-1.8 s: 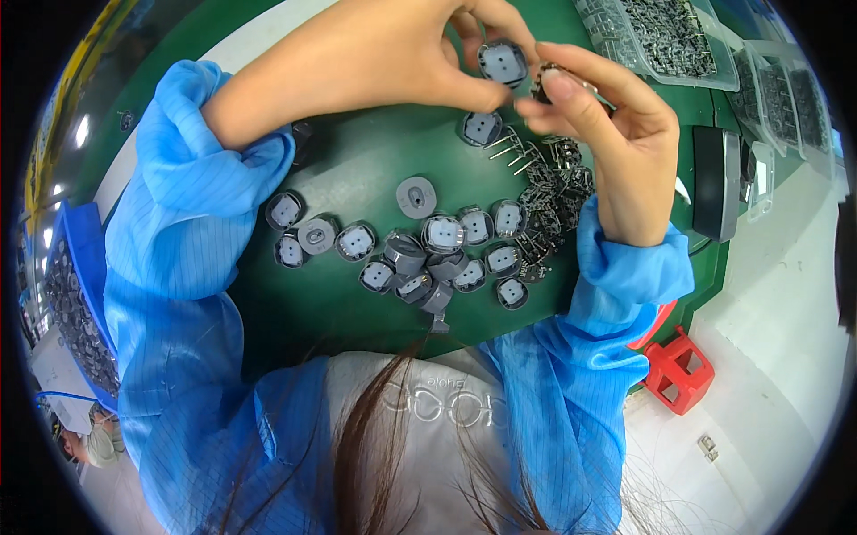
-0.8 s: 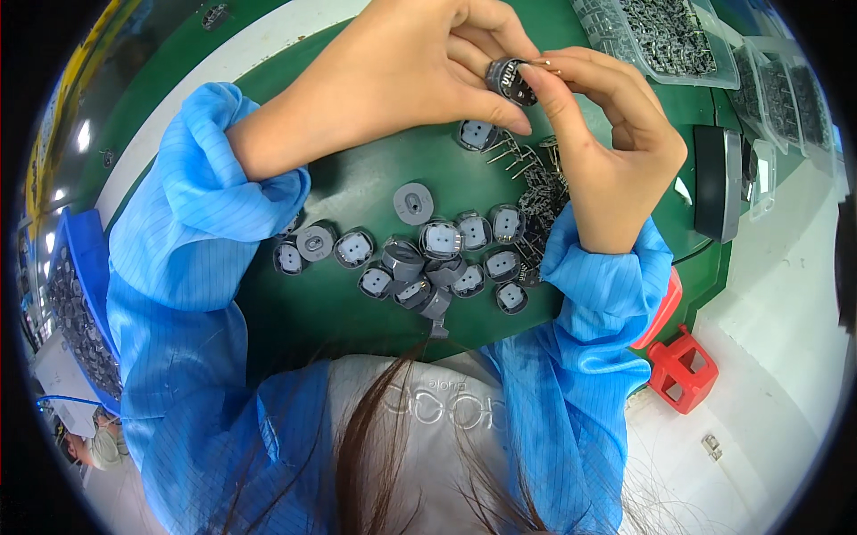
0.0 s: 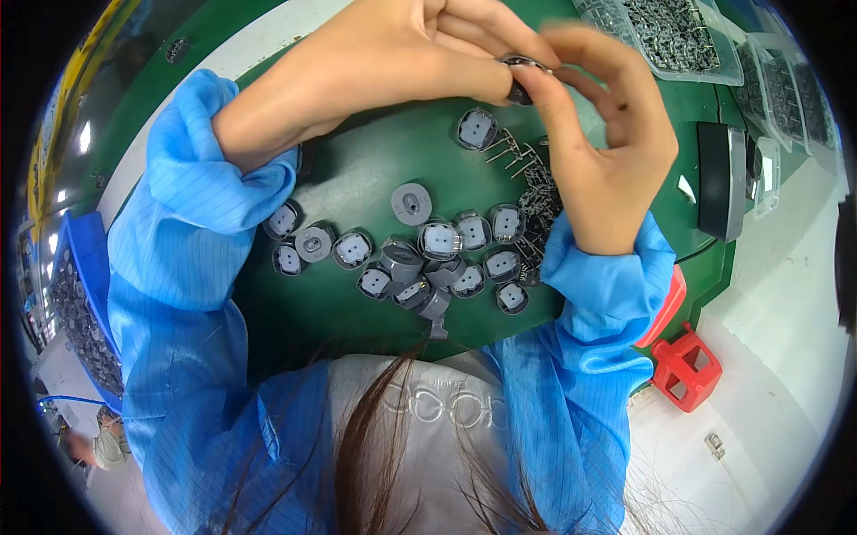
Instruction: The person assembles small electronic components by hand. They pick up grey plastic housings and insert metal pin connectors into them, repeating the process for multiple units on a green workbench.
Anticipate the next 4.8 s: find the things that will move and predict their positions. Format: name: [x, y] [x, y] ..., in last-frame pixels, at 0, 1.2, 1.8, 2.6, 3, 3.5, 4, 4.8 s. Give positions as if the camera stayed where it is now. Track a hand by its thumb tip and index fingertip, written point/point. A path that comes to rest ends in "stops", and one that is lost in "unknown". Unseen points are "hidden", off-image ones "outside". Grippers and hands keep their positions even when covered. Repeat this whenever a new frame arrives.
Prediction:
grey plastic housing: [475, 128] [475, 128] [500, 64] [523, 64] [511, 77] [513, 79] [513, 84] hidden
metal pin connector: hidden [593, 77] [513, 83] [553, 82] [524, 84] [522, 84] [520, 88] hidden
left hand: [490, 93]/[535, 68] [437, 117]/[499, 121] [492, 96]/[502, 58] [490, 89]/[522, 53] [495, 104]/[525, 67] [486, 102]/[516, 73] [492, 101]/[515, 70] outside
right hand: [523, 70]/[540, 24] [587, 84]/[571, 44] [526, 73]/[529, 56] [552, 74]/[561, 49] [538, 74]/[551, 59] [540, 69]/[548, 54] [534, 76]/[540, 56] [531, 149]/[538, 104]

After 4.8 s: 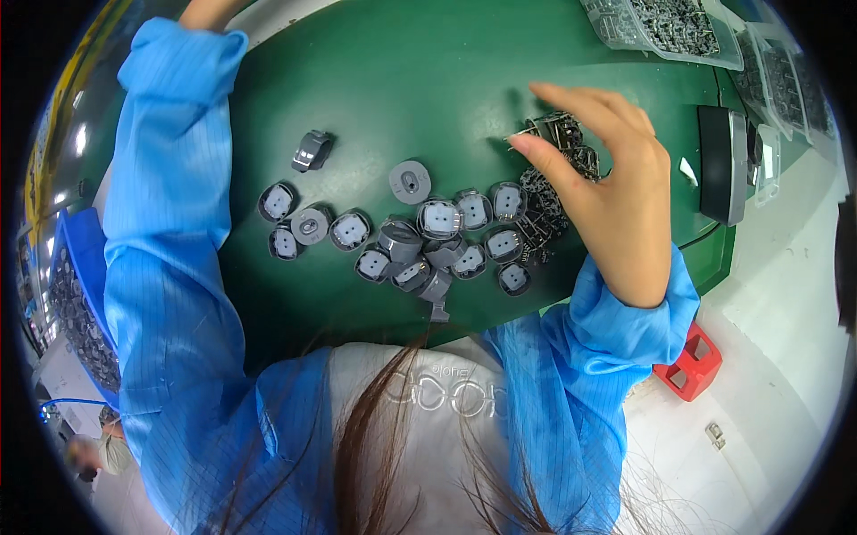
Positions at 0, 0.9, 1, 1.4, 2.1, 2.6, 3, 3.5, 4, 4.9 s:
grey plastic housing: [410, 182] [483, 66] [496, 45] [517, 78] [508, 66] [520, 63] [513, 72] [520, 80] [512, 85] hidden
metal pin connector: hidden [563, 73] [563, 70] [531, 85] [517, 73] [586, 70] [529, 81] [538, 92] [524, 89] hidden
left hand: outside [454, 95]/[493, 63] [468, 90]/[511, 47] [498, 115]/[534, 67] [488, 86]/[512, 55] [502, 103]/[526, 54] [497, 109]/[514, 62] [508, 127]/[520, 77] [508, 123]/[519, 80] outside
right hand: [530, 128]/[537, 82] [565, 62]/[548, 41] [559, 65]/[552, 46] [538, 81]/[546, 58] [531, 60]/[533, 41] [598, 63]/[587, 43] [539, 73]/[554, 56] [537, 75]/[549, 61] [532, 74]/[547, 57] [561, 61]/[560, 36]

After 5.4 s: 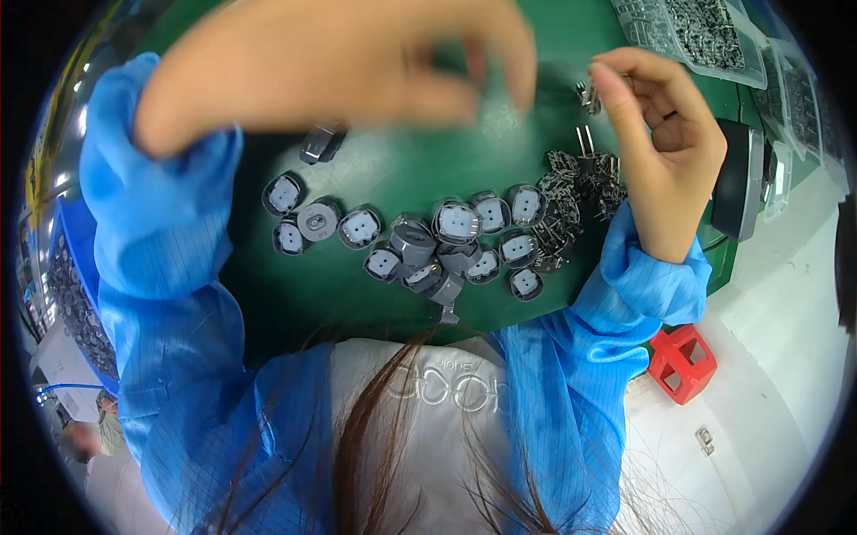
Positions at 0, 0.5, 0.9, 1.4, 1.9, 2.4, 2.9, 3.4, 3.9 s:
grey plastic housing: [455, 222] [483, 108] [518, 80] [525, 83] [519, 79] [531, 62] hidden hidden hidden
metal pin connector: [563, 96] [581, 85] [534, 88] [536, 87] [531, 84] [534, 77] hidden hidden hidden
metal pin connector: [588, 95] [588, 95] [588, 95] [588, 95] [588, 95] [588, 95] [588, 95] [562, 100] [567, 97]
left hand: [435, 74]/[469, 50] [466, 144]/[474, 102] [517, 123]/[522, 70] [504, 113]/[516, 78] [492, 107]/[508, 79] [503, 80]/[524, 57] outside outside outside
right hand: [583, 76]/[588, 63] [591, 66]/[581, 24] [550, 69]/[549, 36] [558, 70]/[553, 44] [555, 72]/[548, 46] [534, 69]/[529, 29] [597, 83]/[619, 67] [562, 90]/[572, 79] [568, 83]/[577, 75]

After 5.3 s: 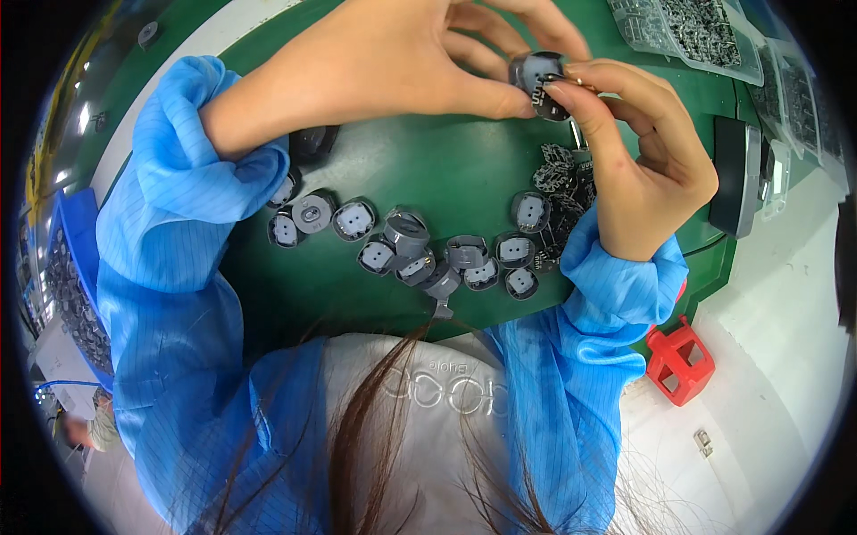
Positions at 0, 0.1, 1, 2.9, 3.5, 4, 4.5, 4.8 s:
grey plastic housing: [538, 76] [538, 85] [521, 80] hidden hidden hidden hidden hidden
metal pin connector: [550, 98] [549, 101] [530, 90] hidden hidden hidden hidden hidden
grey plastic housing: [530, 211] [530, 211] [530, 211] [500, 137] [478, 70] [489, 52] [525, 82] [532, 90]
metal pin connector: hidden hidden hidden [591, 167] [597, 77] [595, 80] [555, 64] [561, 72]
left hand: [544, 103]/[584, 35] [541, 109]/[580, 43] [510, 109]/[535, 73] [471, 164]/[504, 124] [501, 131]/[523, 97] [521, 97]/[530, 67] [510, 127]/[541, 75] [512, 131]/[543, 77]
right hand: [556, 86]/[572, 62] [561, 83]/[572, 60] [542, 80]/[554, 43] [594, 185]/[604, 166] [582, 81]/[586, 46] [606, 86]/[608, 49] [582, 88]/[595, 63] [575, 81]/[599, 41]

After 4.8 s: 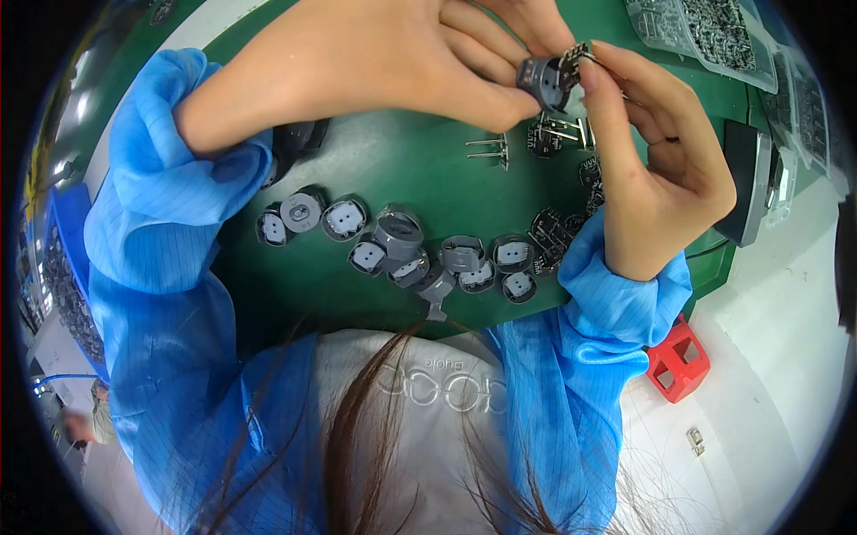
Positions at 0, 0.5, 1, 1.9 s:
grey plastic housing: [544, 84] [535, 92] [542, 91] [542, 55]
metal pin connector: [574, 66] [550, 100] [556, 98] [548, 79]
left hand: [521, 129]/[556, 70] [505, 135]/[552, 83] [523, 132]/[565, 76] [530, 113]/[561, 41]
right hand: [589, 77]/[617, 36] [575, 85]/[576, 60] [578, 76]/[589, 55] [545, 88]/[559, 10]

